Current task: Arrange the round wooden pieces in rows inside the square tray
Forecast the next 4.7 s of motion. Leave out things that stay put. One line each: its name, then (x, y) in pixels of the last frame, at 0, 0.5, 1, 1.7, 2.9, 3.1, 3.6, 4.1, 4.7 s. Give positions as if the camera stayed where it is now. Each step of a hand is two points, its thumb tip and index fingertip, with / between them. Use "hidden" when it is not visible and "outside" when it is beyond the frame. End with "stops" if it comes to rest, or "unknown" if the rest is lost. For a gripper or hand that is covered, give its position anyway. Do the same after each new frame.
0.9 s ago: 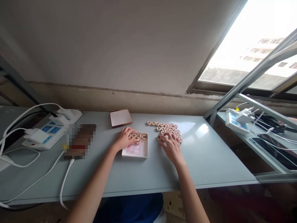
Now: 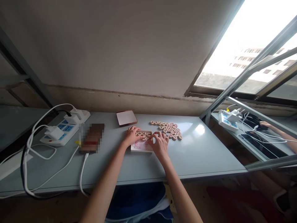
round wooden piece, black character: hidden hidden hidden (165, 134) (135, 143) stops
round wooden piece, black character: hidden hidden hidden hidden (168, 137) (168, 137) (165, 139) (163, 141) (141, 143)
left hand: (143, 137)/(141, 131) (143, 137)/(141, 131) (142, 136)/(141, 131) (139, 129)/(138, 131) (135, 131)/(136, 131) stops
right hand: (150, 139)/(151, 139) (150, 141)/(149, 141) (151, 137)/(150, 139) (166, 133)/(162, 135) (137, 144)/(136, 145) (136, 143)/(137, 144) (166, 134)/(164, 133) (163, 141)/(165, 139) (142, 145)/(141, 142)

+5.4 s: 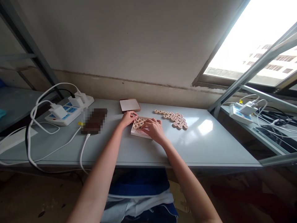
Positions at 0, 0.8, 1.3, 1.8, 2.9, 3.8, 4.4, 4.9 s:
round wooden piece, black character: hidden (161, 120) (151, 128) stops
round wooden piece, black character: hidden hidden hidden (170, 117) (166, 120) (156, 127) stops
right hand: (142, 128)/(142, 129) (160, 121)/(160, 120) (150, 131)/(149, 126) (150, 129)/(152, 128) (167, 122)/(165, 121) (156, 128)/(156, 129) (161, 117)/(158, 118) (158, 115)/(155, 115)

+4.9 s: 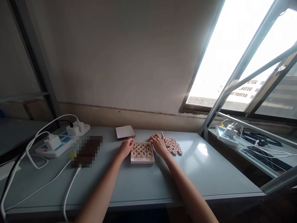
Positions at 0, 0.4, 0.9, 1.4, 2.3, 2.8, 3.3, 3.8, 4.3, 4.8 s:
round wooden piece, black character: (151, 139) (153, 138) (134, 158) stops
round wooden piece, black character: (154, 138) (154, 138) (154, 138) (150, 142) (141, 151) (140, 156) stops
right hand: (152, 140)/(149, 140) (154, 140)/(153, 140) (135, 158)/(135, 160) (147, 141)/(146, 139) (142, 158)/(141, 150) (141, 158)/(141, 160) (141, 158)/(139, 157) (142, 158)/(138, 154) (143, 156)/(144, 159) (155, 144)/(154, 143)

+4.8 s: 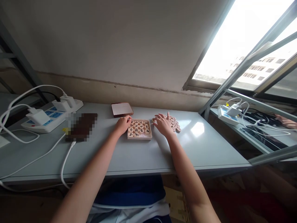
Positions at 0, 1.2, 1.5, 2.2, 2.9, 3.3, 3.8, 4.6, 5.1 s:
round wooden piece, black character: (155, 121) (144, 132) (149, 135) stops
round wooden piece, black character: (160, 117) (160, 117) (157, 121) (147, 134) (147, 133) (147, 134) (148, 134) (154, 140) (154, 140)
right hand: (154, 122)/(153, 120) (144, 134)/(144, 133) (154, 119)/(154, 115) (150, 137)/(146, 134) (148, 134)/(146, 135) (146, 135)/(146, 135) (147, 135)/(146, 135) (157, 119)/(160, 114) (163, 120)/(160, 122)

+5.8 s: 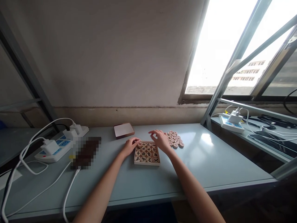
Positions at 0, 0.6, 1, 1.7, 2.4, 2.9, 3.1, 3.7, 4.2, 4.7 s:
round wooden piece, red character: hidden (158, 135) (155, 139) (146, 143) stops
round wooden piece, red character: hidden hidden hidden hidden hidden (166, 138) (165, 139) (150, 143) stops
right hand: (151, 135)/(149, 134) (159, 138)/(156, 134) (156, 138)/(157, 138) (147, 145)/(145, 142) (151, 140)/(150, 137) (167, 136)/(167, 136) (165, 137)/(165, 138) (151, 144)/(150, 143) (151, 146)/(148, 143) (151, 147)/(148, 144)

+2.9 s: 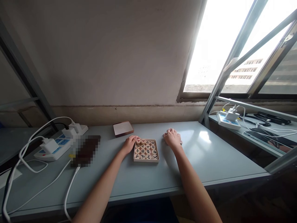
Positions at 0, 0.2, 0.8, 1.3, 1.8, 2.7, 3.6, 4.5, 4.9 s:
round wooden piece, red character: (165, 136) (163, 136) (149, 140) stops
round wooden piece, red character: hidden hidden hidden hidden hidden hidden (167, 140) (153, 142) (153, 142)
right hand: (166, 133)/(166, 134) (163, 134)/(164, 136) (149, 142)/(149, 140) (150, 144)/(147, 140) (150, 144)/(147, 141) (149, 145)/(146, 140) (166, 142)/(166, 140) (152, 143)/(152, 140) (153, 142)/(152, 138)

